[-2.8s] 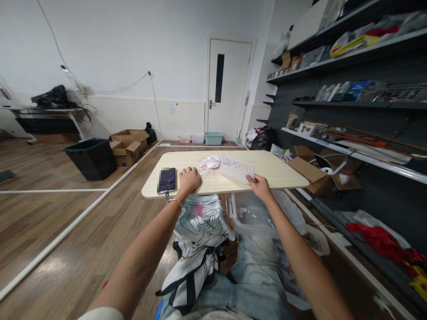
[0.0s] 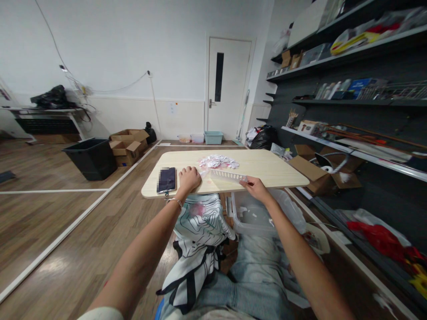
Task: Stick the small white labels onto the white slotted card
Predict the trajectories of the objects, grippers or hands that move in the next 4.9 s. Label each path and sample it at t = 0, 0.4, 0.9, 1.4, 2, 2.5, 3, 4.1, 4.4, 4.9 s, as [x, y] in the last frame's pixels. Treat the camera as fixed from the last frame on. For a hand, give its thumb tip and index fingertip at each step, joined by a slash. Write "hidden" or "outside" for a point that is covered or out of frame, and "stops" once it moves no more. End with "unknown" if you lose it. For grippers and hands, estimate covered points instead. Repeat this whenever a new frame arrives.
white slotted card: [228, 177] [229, 178] [229, 179] [229, 177] [228, 177] [224, 179] [224, 182] [221, 190] [226, 187] [226, 190]
right hand: [238, 181]/[242, 187] [240, 180]/[240, 186] [241, 183]/[245, 190] [239, 180]/[238, 183] [237, 181]/[240, 186] [235, 182]/[236, 187] [234, 186]/[232, 188] [231, 189]/[227, 189] [234, 186]/[230, 185] [234, 189]/[230, 189]

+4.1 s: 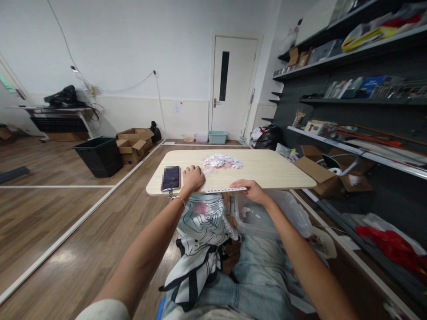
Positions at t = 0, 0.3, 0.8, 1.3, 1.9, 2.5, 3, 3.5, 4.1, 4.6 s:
white slotted card: [225, 190] [229, 187] [230, 190] [237, 174] [243, 172] stops
right hand: [235, 189]/[231, 189] [238, 186]/[234, 185] [238, 189]/[234, 189] [244, 177]/[244, 178] [248, 176]/[258, 190] [249, 175]/[259, 189] [250, 176]/[257, 189] [247, 177]/[257, 192] stops

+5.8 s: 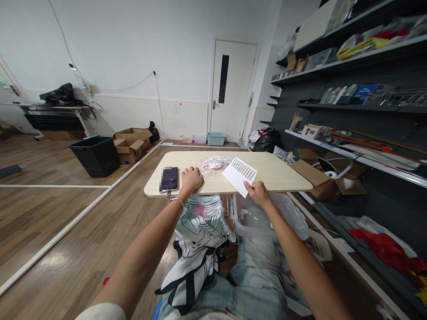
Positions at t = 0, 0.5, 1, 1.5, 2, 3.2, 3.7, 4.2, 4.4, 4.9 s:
right hand: [243, 181]/[253, 195] [243, 182]/[251, 195] [242, 182]/[248, 195] [242, 182]/[248, 195] [241, 183]/[248, 196] [246, 180]/[244, 184] [251, 176]/[247, 178] [252, 176]/[251, 182] [249, 177]/[249, 184] [245, 178]/[244, 182]

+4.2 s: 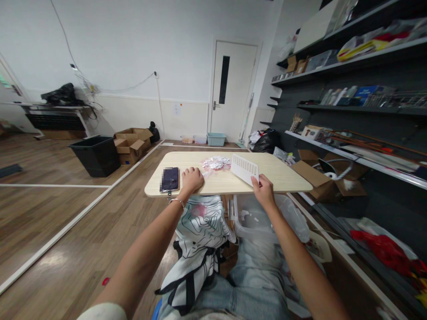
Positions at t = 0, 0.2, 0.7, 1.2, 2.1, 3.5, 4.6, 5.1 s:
white slotted card: [244, 171] [240, 172] [236, 174] [236, 174] [237, 174] [239, 172] [233, 175] [233, 175]
right hand: [252, 176]/[251, 183] [249, 177]/[249, 184] [245, 178]/[244, 183] [246, 179]/[244, 183] [246, 179]/[248, 187] [249, 176]/[248, 184] [243, 179]/[242, 184] [244, 179]/[243, 184]

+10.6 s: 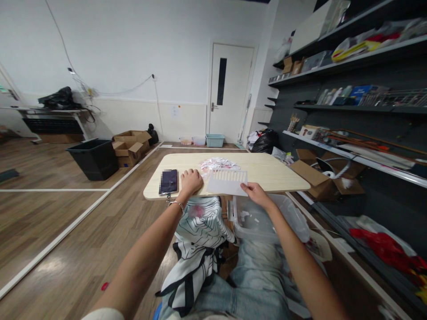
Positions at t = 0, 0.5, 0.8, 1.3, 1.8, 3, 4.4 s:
white slotted card: [228, 182] [227, 182] [228, 182] [227, 183] [236, 172] [232, 175] [233, 177]
right hand: [240, 184]/[246, 193] [240, 185]/[245, 193] [240, 185]/[245, 193] [240, 185]/[246, 194] [247, 178]/[244, 183] [242, 178]/[241, 183] [243, 180]/[239, 180]

